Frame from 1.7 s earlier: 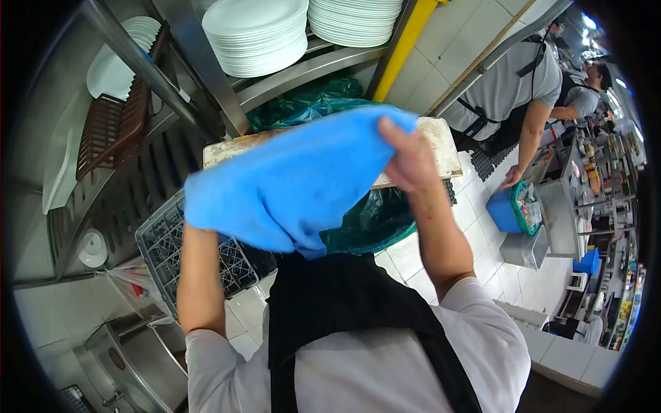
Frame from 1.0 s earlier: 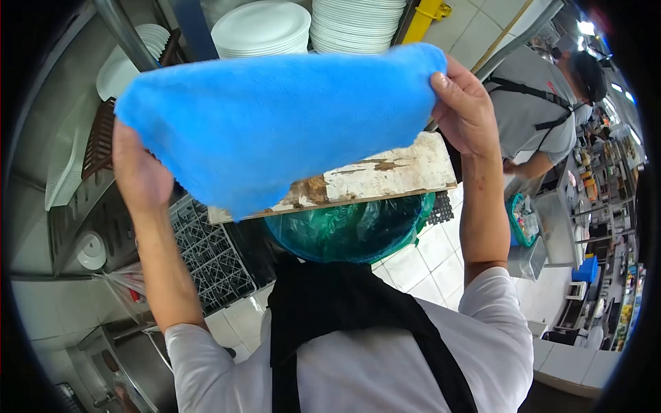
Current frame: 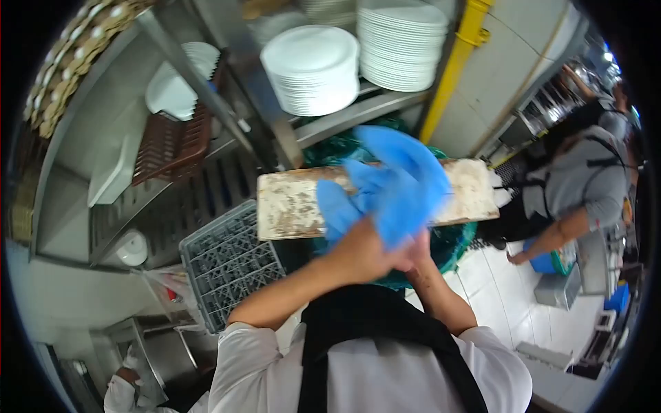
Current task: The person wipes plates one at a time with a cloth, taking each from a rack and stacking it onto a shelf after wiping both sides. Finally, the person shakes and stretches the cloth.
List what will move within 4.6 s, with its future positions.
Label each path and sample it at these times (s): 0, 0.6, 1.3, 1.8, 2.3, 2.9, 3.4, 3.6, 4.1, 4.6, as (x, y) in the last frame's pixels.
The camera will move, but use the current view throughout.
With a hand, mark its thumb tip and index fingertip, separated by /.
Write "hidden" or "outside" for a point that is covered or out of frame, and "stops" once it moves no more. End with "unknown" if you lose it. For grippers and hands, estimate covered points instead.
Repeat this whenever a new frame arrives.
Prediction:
blue cloth: (390, 188) (389, 216) (411, 217) (426, 219) (412, 230) (364, 223) (354, 210) (388, 180) (348, 273) (382, 198)
white round plate: (174, 90) (175, 88) (158, 148) (152, 196) (334, 233) (366, 205) (351, 197) (340, 198) (311, 180) (357, 268)
left hand: (401, 236)/(403, 209) (168, 88)/(162, 73) unknown
right hand: (418, 203)/(379, 195) (419, 185)/(413, 166) unknown

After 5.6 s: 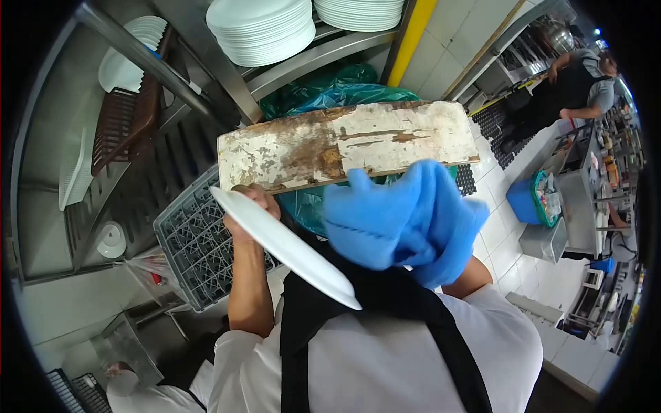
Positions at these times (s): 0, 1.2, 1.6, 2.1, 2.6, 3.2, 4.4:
blue cloth: (405, 222) (362, 241) (428, 197) (383, 200) (331, 65) (332, 48) (384, 196)
white round plate: (286, 248) (317, 239) (353, 144) (345, 126) (295, 12) outside outside
left hand: (243, 201)/(256, 187) (268, 185)/(255, 158) (302, 148)/(298, 131) (334, 172)/(335, 162) (276, 203)/(265, 185) (184, 112)/(184, 99) (164, 34)/(170, 29)
right hand: (378, 199)/(358, 201) (303, 247)/(295, 241) (385, 198)/(395, 157) (367, 177)/(359, 172) (330, 22)/(316, 33) (346, 0)/(328, 11) (388, 181)/(380, 156)

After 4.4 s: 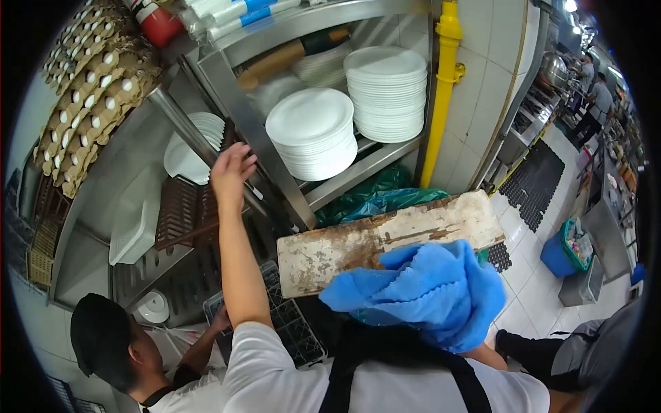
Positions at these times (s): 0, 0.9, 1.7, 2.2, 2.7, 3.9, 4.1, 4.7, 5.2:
blue cloth: (423, 291) (425, 304) (425, 278) (419, 276) (406, 256) (373, 298) (392, 292) (369, 272) (367, 277)
white round plate: (188, 155) (189, 151) (153, 229) (348, 286) (360, 261) (328, 253) (314, 253) (341, 253) (332, 257)
left hand: (237, 147)/(240, 143) (182, 138)/(178, 136) (136, 250)/(137, 250) (298, 297)/(302, 284) (326, 278)/(344, 253) (311, 289)/(311, 254) (278, 282)/(288, 255) (305, 270)/(322, 244) (294, 273)/(316, 248)
right hand: (426, 281)/(419, 262) (417, 298)/(426, 273) (408, 294)/(404, 282) (397, 289)/(389, 273) (385, 283)/(383, 264) (367, 277)/(364, 264) (394, 280)/(388, 271) (353, 284)/(350, 269) (348, 292)/(345, 279)

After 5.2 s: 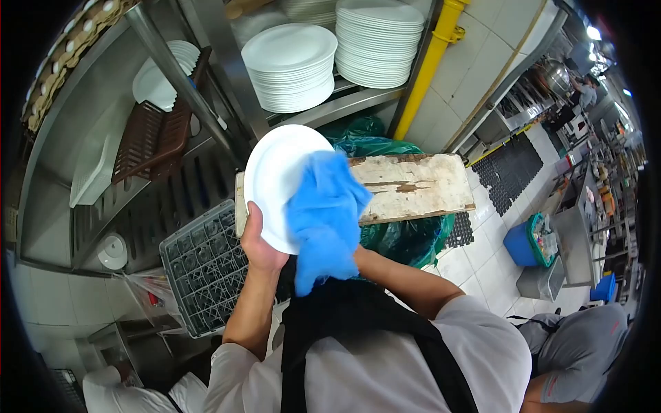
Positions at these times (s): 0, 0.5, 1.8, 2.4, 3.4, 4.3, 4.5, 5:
blue cloth: (326, 217) (338, 197) (381, 230) (436, 249) (338, 84) (381, 163) (403, 169) (418, 194)
white round plate: (290, 189) (347, 250) (402, 288) (361, 206) (298, 44) (288, 46) stops
white round plate: (156, 85) (156, 85) (156, 85) (156, 85) (161, 79) (131, 110) (118, 134) (246, 193)
left hand: (246, 200)/(274, 176) (305, 226)/(300, 209) (364, 213)/(343, 179) (307, 202)/(316, 199) (155, 73)/(153, 56) (101, 118)/(93, 127) (95, 157)/(93, 165) (210, 203)/(218, 195)
right hand: (304, 231)/(303, 216) (328, 243)/(335, 209) (371, 251)/(364, 233) (406, 219)/(403, 210) (329, 67)/(335, 60) (342, 141)/(346, 143) (357, 163)/(360, 157) (389, 182)/(390, 168)

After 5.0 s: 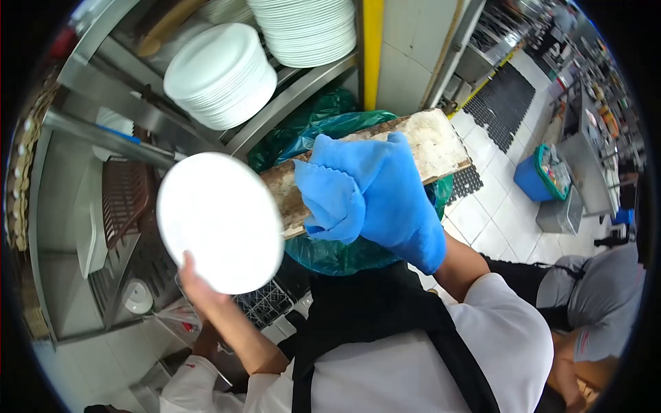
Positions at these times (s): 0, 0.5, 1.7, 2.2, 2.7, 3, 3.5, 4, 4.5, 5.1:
blue cloth: (374, 198) (376, 187) (325, 199) (388, 193) (306, 193) (319, 180) (350, 191) (304, 255) (295, 237) (360, 222)
white round plate: (220, 223) (301, 206) (261, 204) (245, 196) (270, 196) (270, 208) (261, 219) (330, 288) (318, 289) (251, 219)
left hand: (186, 251)/(193, 237) (244, 241)/(261, 204) (239, 242)/(242, 201) (214, 237)/(221, 201) (231, 225)/(251, 189) (230, 232)/(251, 194) (217, 258)/(235, 215) (294, 256)/(275, 242) (273, 238)/(233, 217) (215, 223)/(222, 206)
right hand: (334, 194)/(332, 177) (362, 175)/(360, 166) (309, 207)/(298, 194) (374, 194)/(373, 166) (298, 217)/(287, 201) (303, 189)/(294, 171) (330, 187)/(326, 166) (310, 276)/(293, 255) (286, 254)/(268, 237) (340, 196)/(342, 176)

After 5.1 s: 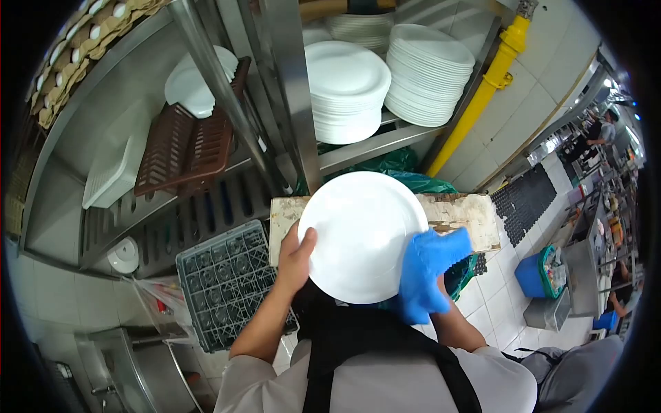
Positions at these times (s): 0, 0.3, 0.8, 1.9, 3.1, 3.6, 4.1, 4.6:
blue cloth: (429, 271) (414, 227) (387, 138) (427, 231) (423, 235) (404, 230) (426, 248) (376, 250)
white round plate: (362, 237) (386, 149) (361, 78) (343, 72) stops
white round plate: (192, 89) (192, 89) (193, 87) (143, 190) (385, 244) (379, 246) (355, 232) (384, 241)
left hand: (310, 227)/(314, 213) (194, 139)/(196, 125) (191, 77)/(189, 58) (125, 206)/(127, 205) (355, 247)/(373, 226) (346, 244)/(367, 226) (310, 232)/(338, 214) (329, 243)/(355, 227)
right hand: (421, 244)/(425, 228) (426, 184)/(434, 171) (393, 115)/(395, 108) (407, 221)/(408, 197) (408, 269)/(404, 241) (386, 268)/(378, 245) (437, 224)/(442, 201) (370, 263)/(360, 245)

